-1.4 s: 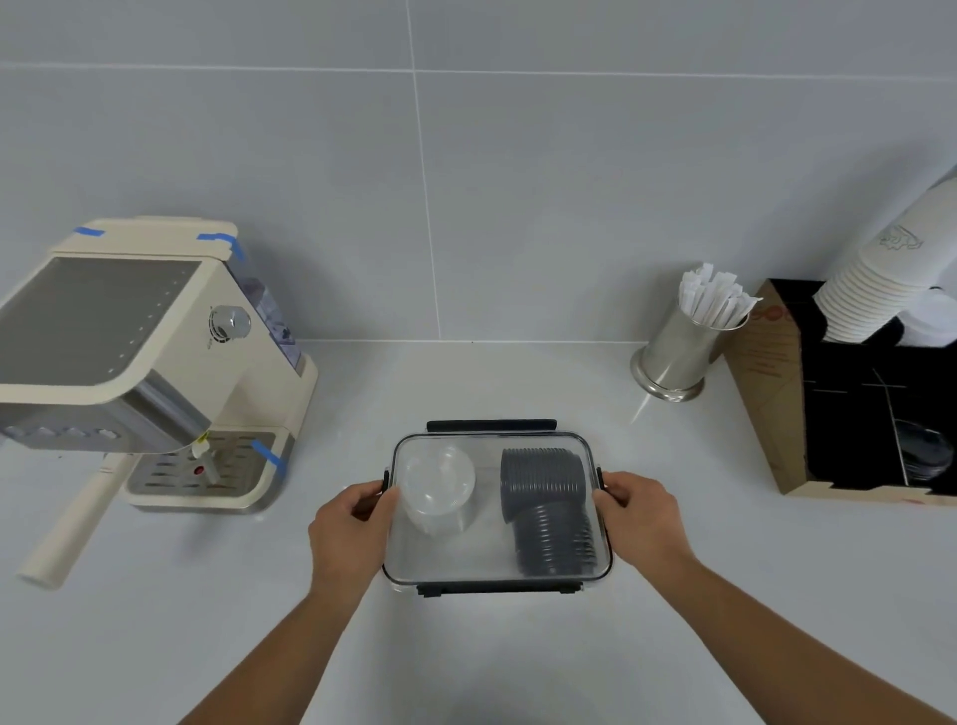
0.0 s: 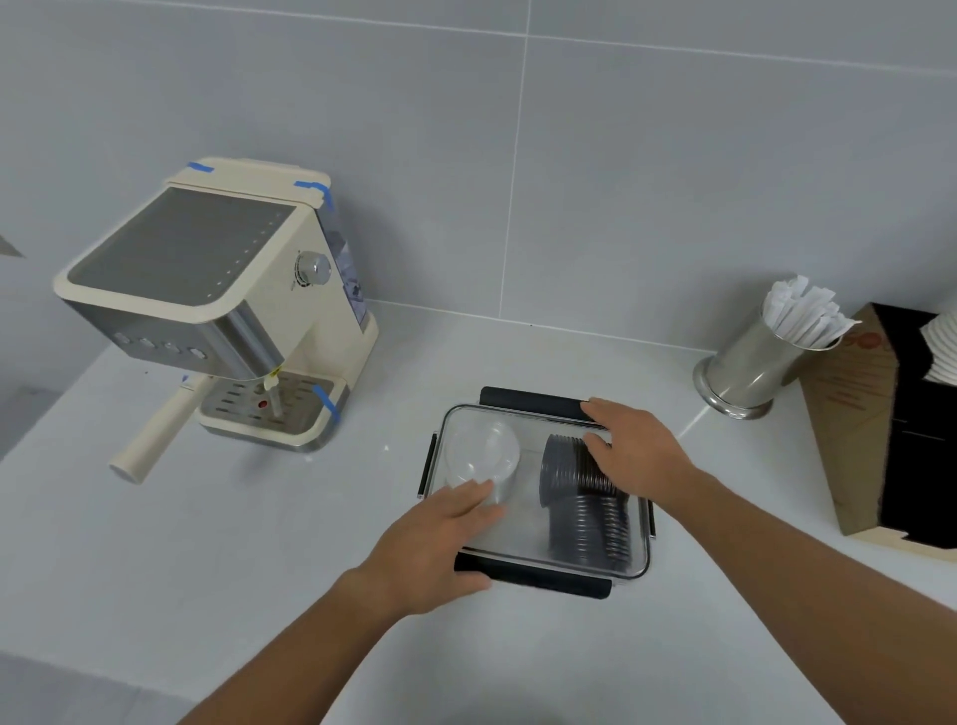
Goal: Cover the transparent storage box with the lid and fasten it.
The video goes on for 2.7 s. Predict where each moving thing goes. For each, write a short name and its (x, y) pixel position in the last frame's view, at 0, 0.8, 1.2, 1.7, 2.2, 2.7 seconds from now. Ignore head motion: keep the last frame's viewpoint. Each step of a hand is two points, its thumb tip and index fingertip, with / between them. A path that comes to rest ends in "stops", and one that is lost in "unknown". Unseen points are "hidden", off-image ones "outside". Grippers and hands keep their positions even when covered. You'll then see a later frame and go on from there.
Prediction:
left hand: (494, 573)/(504, 496) (499, 568)/(511, 501) (499, 570)/(509, 504) (502, 569)/(510, 492) (436, 473)/(440, 444) (438, 469)/(442, 439)
right hand: (589, 434)/(588, 404) (581, 420)/(571, 423) (588, 424)/(580, 417) (637, 495)/(645, 458) (643, 533)/(628, 498) (646, 528)/(625, 489)

